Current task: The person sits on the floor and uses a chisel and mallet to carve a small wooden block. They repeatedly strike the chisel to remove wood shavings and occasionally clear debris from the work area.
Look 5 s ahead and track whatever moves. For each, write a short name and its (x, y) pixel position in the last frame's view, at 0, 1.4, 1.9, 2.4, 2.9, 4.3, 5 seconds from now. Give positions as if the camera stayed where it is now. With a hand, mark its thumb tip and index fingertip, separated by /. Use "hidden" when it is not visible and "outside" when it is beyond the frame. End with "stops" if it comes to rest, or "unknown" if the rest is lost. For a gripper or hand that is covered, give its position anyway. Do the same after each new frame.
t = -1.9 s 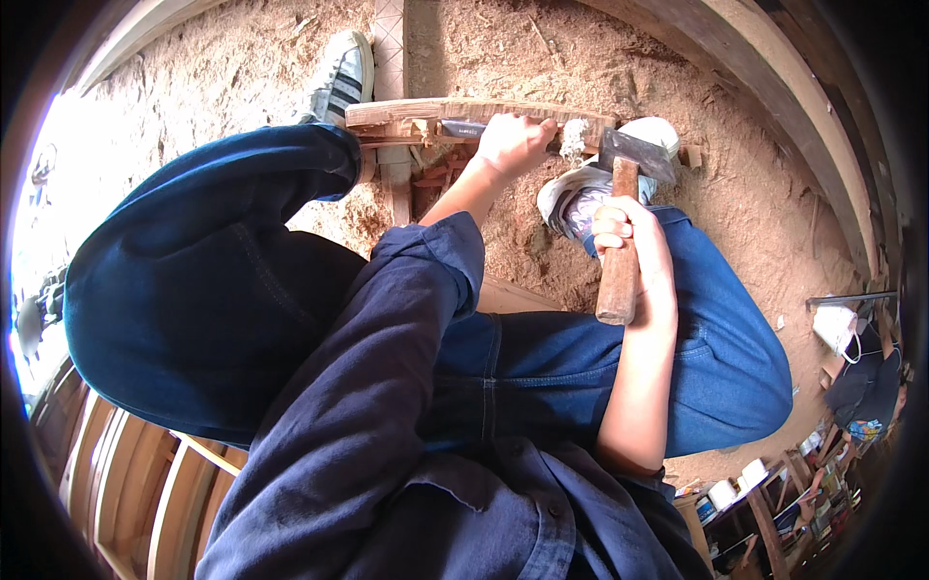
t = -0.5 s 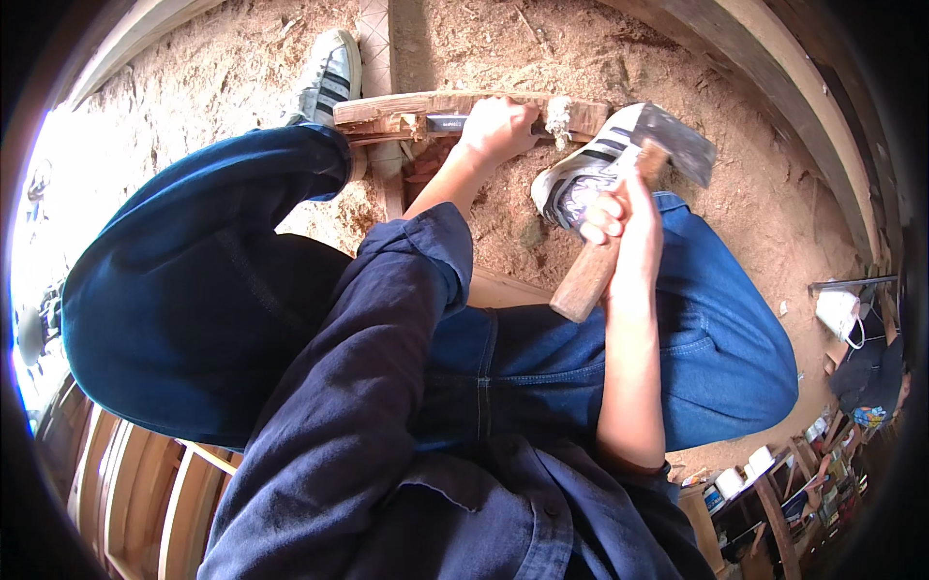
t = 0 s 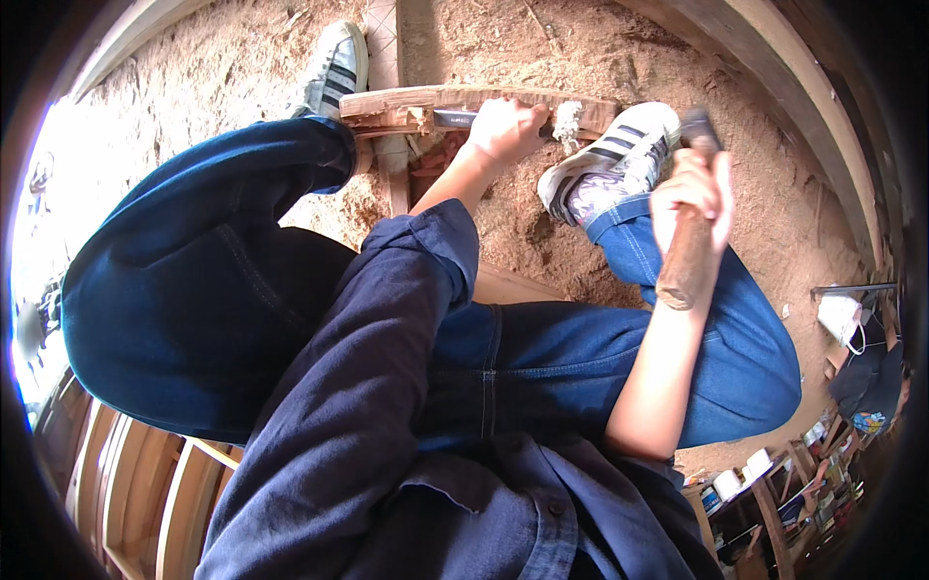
wooden-handled steel hammer: (692, 203) (583, 204) (694, 213) (585, 198) (730, 229) (605, 188) (722, 217)
left hand: (541, 138)/(536, 119) (544, 124)/(534, 111) (543, 123)/(537, 111) (546, 123)/(531, 106) (549, 124)/(540, 111) (540, 113)/(529, 103) (551, 123)/(532, 108)
right hand: (721, 154)/(714, 164) (567, 182)/(578, 198) (706, 171)/(699, 193) (568, 175)/(578, 192) (758, 185)/(748, 212) (586, 160)/(600, 179) (736, 173)/(729, 192)

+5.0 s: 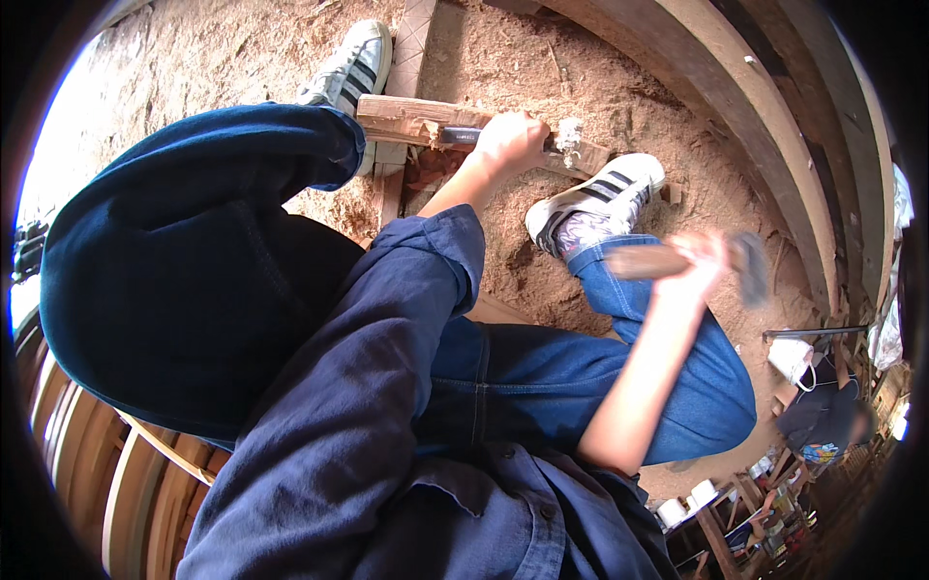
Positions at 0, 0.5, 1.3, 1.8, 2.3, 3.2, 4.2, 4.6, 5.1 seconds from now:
wooden-handled steel hammer: (697, 261) (598, 221) (605, 225) (615, 232) (593, 222) (654, 248) (662, 253) (581, 231) (650, 251)
left hand: (550, 159)/(535, 142) (548, 152)/(539, 140) (542, 164)/(531, 147) (541, 160)/(530, 146) (546, 160)/(530, 145) (539, 170)/(528, 158) (543, 182)/(524, 160) (528, 160)/(525, 155) (533, 160)/(528, 153)
right hand: (713, 224)/(705, 240) (586, 193)/(598, 215) (591, 200)/(603, 216) (609, 198)/(619, 218) (581, 197)/(593, 217) (660, 211)/(658, 233) (667, 213)/(672, 240) (580, 200)/(595, 222) (646, 212)/(652, 233)

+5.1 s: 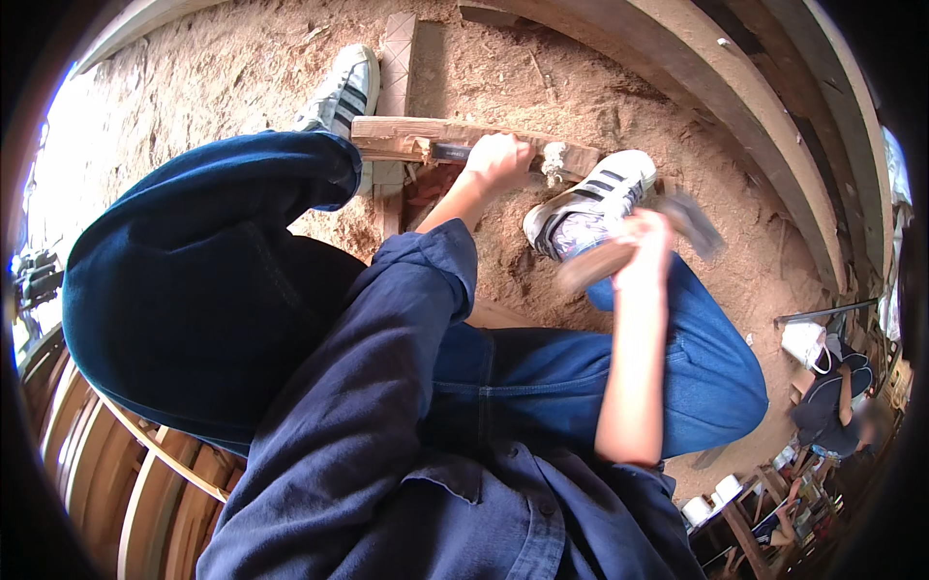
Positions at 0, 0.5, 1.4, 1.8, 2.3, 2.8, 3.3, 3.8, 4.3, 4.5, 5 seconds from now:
wooden-handled steel hammer: (642, 244) (699, 252) (570, 232) (703, 258) (659, 247) (655, 245) (635, 248) (640, 253) (619, 256) (599, 258) (607, 262)
chisel with frayed handle end: (498, 157) (497, 158) (494, 157) (494, 155) (492, 155) (484, 163) (475, 189) (536, 195) (492, 184) (496, 176) (517, 174)
left hand: (522, 169)/(517, 162) (519, 165)/(515, 162) (524, 164)/(514, 158) (515, 159)/(511, 158) (522, 165)/(513, 154) (513, 182)/(509, 170) (491, 200)/(490, 197) (555, 202)/(551, 201) (512, 200)/(523, 182) (517, 197)/(521, 182) (534, 189)/(534, 181)
right hand: (634, 206)/(642, 226) (702, 218)/(705, 242) (563, 203)/(577, 218) (713, 222)/(716, 245) (665, 204)/(671, 222) (672, 209)/(675, 231) (647, 202)/(654, 223) (648, 203)/(654, 225) (628, 206)/(636, 231) (602, 211)/(610, 232) (609, 216)/(616, 235)

